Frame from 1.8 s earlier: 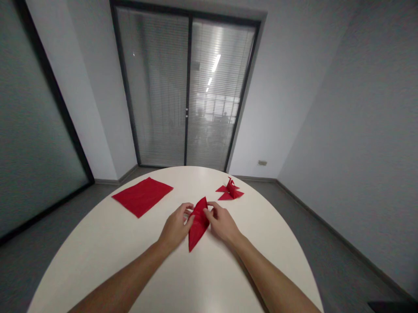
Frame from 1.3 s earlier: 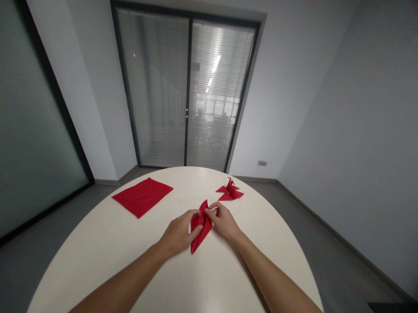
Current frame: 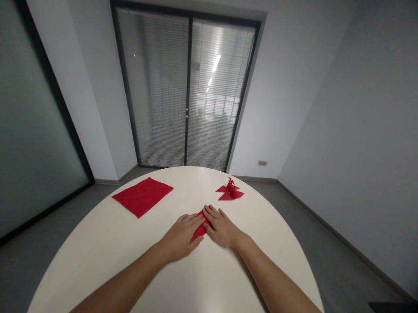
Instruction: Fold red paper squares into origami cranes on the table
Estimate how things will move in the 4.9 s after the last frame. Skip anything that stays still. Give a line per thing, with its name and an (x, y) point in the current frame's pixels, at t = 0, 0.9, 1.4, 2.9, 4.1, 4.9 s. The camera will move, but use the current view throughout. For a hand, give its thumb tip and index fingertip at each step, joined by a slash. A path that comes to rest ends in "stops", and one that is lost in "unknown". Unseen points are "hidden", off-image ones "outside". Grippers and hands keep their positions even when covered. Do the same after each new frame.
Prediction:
partly folded red origami paper: (201, 226) (202, 219) stops
left hand: (202, 236)/(209, 222) (195, 230)/(206, 226) (195, 231)/(205, 226) (194, 226)/(199, 225) (190, 222)/(192, 226) (187, 223)/(196, 225)
right hand: (205, 225)/(202, 210) (204, 223)/(206, 209) (202, 225)/(204, 209) (199, 229)/(204, 207) (207, 220)/(203, 221) (212, 217)/(205, 215)

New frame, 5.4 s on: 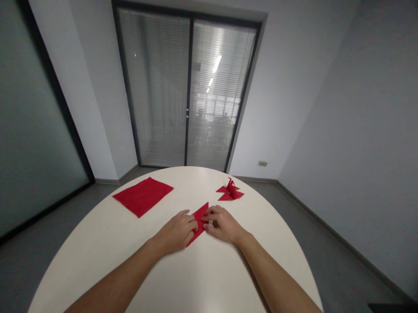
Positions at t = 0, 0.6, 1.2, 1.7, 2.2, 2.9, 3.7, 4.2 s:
partly folded red origami paper: (199, 222) (199, 222) (195, 221) (195, 218) (196, 219) (196, 219) (194, 214) (195, 214)
left hand: (192, 229)/(196, 234) (193, 226)/(202, 225) (192, 229)/(196, 224) (194, 226)/(198, 220) (192, 221)/(194, 223) (189, 218)/(194, 217) (188, 224)/(197, 218) (190, 225)/(197, 215)
right hand: (204, 226)/(201, 222) (201, 235)/(198, 212) (207, 222)/(202, 221) (204, 226)/(199, 225) (206, 223)/(202, 221) (207, 220)/(205, 223) (189, 239)/(193, 215) (198, 226)/(208, 209)

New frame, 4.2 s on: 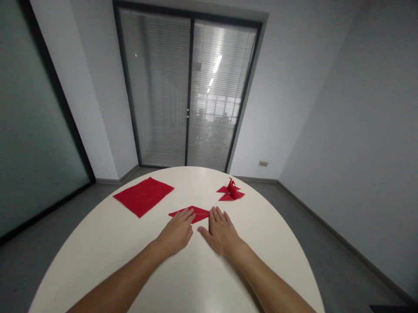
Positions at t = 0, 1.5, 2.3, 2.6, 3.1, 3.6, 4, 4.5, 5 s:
left hand: (190, 226)/(197, 216) (193, 227)/(198, 215) (188, 222)/(196, 218) (185, 221)/(195, 219) (187, 218)/(194, 219) (188, 219)/(196, 217) (185, 216)/(191, 215) (186, 215)/(192, 215) (186, 220)/(193, 215)
right hand: (198, 227)/(208, 210) (196, 230)/(197, 215) (207, 223)/(199, 223) (210, 222)/(201, 224) (207, 222)/(201, 220) (208, 215)/(204, 217) (211, 221)/(203, 213) (213, 218)/(202, 214) (211, 212)/(207, 209)

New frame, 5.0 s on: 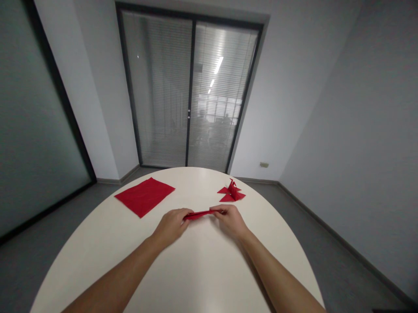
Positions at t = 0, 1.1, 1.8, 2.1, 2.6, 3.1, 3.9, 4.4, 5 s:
left hand: (188, 220)/(195, 215) (190, 215)/(193, 209) (197, 229)/(207, 221) (197, 228)/(206, 221) (196, 224)/(201, 222) (193, 219)/(199, 220) (189, 226)/(199, 223) (196, 225)/(198, 220) (196, 226)/(203, 226)
right hand: (213, 212)/(208, 210) (211, 215)/(211, 213) (214, 217)/(210, 216) (209, 221)/(203, 215) (206, 224)/(202, 225) (209, 221)/(203, 222) (215, 230)/(205, 232) (210, 233)/(196, 234) (205, 229)/(200, 220)

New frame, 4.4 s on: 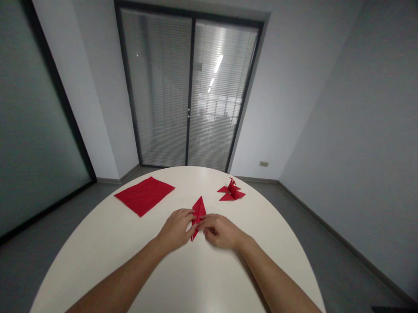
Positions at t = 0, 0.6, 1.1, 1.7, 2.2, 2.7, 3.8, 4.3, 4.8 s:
partly folded red origami paper: (198, 217) (201, 220) (202, 217) (203, 216) (203, 215) (203, 215) (205, 211) stops
left hand: (195, 225)/(198, 220) (195, 226)/(202, 226) (195, 223)/(199, 225) (193, 221)/(200, 221) (191, 223)/(200, 224) (195, 232)/(200, 220) (200, 234)/(204, 216) (200, 237)/(203, 217) (198, 237)/(204, 218)
right hand: (209, 232)/(196, 234) (204, 229)/(199, 220) (206, 221)/(201, 219) (208, 215)/(205, 217) (209, 214)/(205, 213) (209, 217)/(204, 213) (206, 224)/(203, 209) (215, 215)/(218, 204) (208, 219)/(210, 206)

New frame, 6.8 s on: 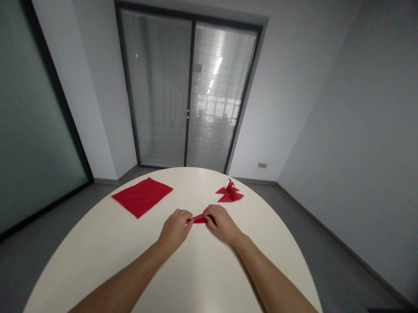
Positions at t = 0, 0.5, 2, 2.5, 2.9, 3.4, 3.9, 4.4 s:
left hand: (191, 219)/(194, 222) (190, 219)/(192, 222) (191, 217)/(194, 218) (197, 217)/(195, 217) (201, 216)/(199, 215) (201, 218)/(197, 211) (198, 222)/(197, 214) (197, 232)/(201, 218)
right hand: (208, 217)/(204, 219) (206, 222)/(202, 221) (205, 217)/(200, 212) (205, 216)/(201, 212) (206, 215)/(201, 215) (203, 219)/(196, 213) (203, 222)/(196, 222) (208, 227)/(196, 226)

